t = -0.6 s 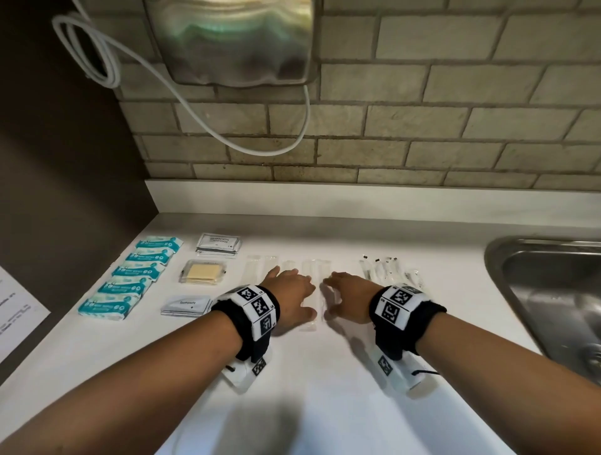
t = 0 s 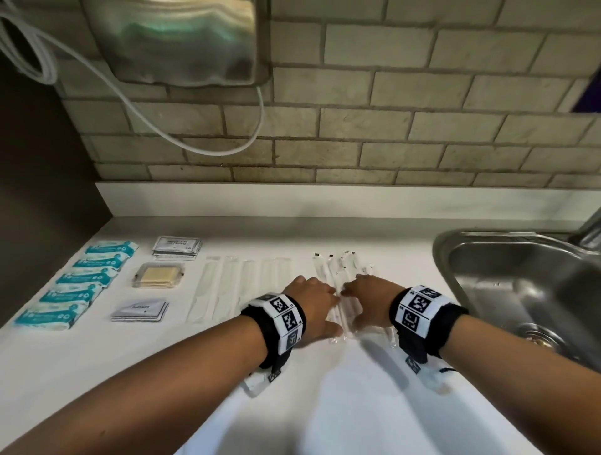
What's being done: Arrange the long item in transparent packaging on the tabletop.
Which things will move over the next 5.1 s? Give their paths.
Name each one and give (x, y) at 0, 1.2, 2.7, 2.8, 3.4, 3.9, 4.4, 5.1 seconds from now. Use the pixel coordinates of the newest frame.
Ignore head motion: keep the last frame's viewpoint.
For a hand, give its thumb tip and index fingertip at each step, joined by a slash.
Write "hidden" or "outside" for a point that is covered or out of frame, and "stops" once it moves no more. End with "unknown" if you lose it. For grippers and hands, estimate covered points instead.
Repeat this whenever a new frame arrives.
toothbrush in clear wrapper: (325, 285) (305, 290) (311, 267) (311, 267) (311, 267) (311, 267) (311, 267) (318, 285)
toothbrush in clear wrapper: (341, 295) (325, 289) (338, 260) (338, 260) (338, 260) (338, 260) (338, 260) (327, 289)
toothbrush in clear wrapper: (350, 271) (350, 271) (360, 256) (360, 260) (355, 284) (353, 260) stops
toothbrush in clear wrapper: (360, 269) (360, 269) (380, 292) (382, 294) (377, 292) (386, 290) (387, 279) (387, 279)
toothbrush in clear wrapper: (371, 273) (371, 273) (401, 316) (403, 317) (398, 302) (404, 298) (405, 296) (394, 271)
left hand: (343, 328)/(339, 297) (314, 318)/(306, 283) (351, 270)/(364, 262) (350, 264)/(360, 265) (354, 285)/(354, 270) (387, 298)/(379, 275) (387, 298)/(377, 275) (320, 322)/(311, 301)
right hand: (352, 329)/(349, 306) (324, 326)/(325, 297) (378, 292)/(370, 282) (375, 285)/(370, 278) (385, 305)/(381, 299) (399, 297)/(388, 277) (392, 299)/(381, 276) (328, 317)/(322, 286)

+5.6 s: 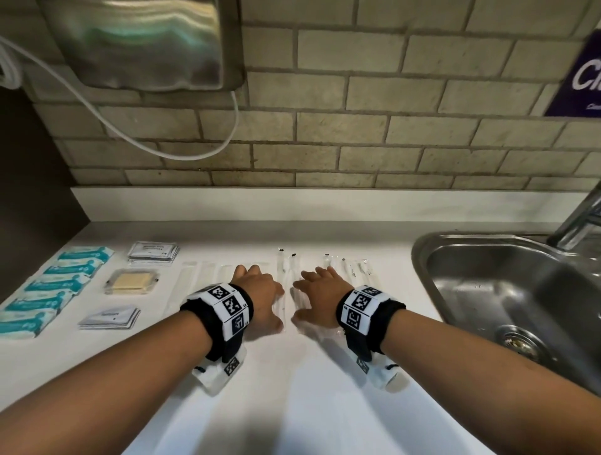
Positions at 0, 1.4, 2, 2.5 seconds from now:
toothbrush in clear wrapper: (281, 289) hidden (279, 272) (279, 272)
toothbrush in clear wrapper: (295, 291) (301, 293) (302, 260) (302, 260)
toothbrush in clear wrapper: (330, 265) (328, 294) (323, 291) (323, 264)
toothbrush in clear wrapper: (348, 276) (348, 276) (346, 291) (354, 294)
toothbrush in clear wrapper: (370, 278) (370, 278) (370, 278) (379, 300)
left hand: (286, 324)/(274, 310) (322, 308)/(320, 274) (339, 319)/(326, 286) (355, 314)/(342, 280)
right hand: (294, 314)/(295, 282) (330, 305)/(325, 274) (342, 324)/(344, 305) (372, 295)/(363, 272)

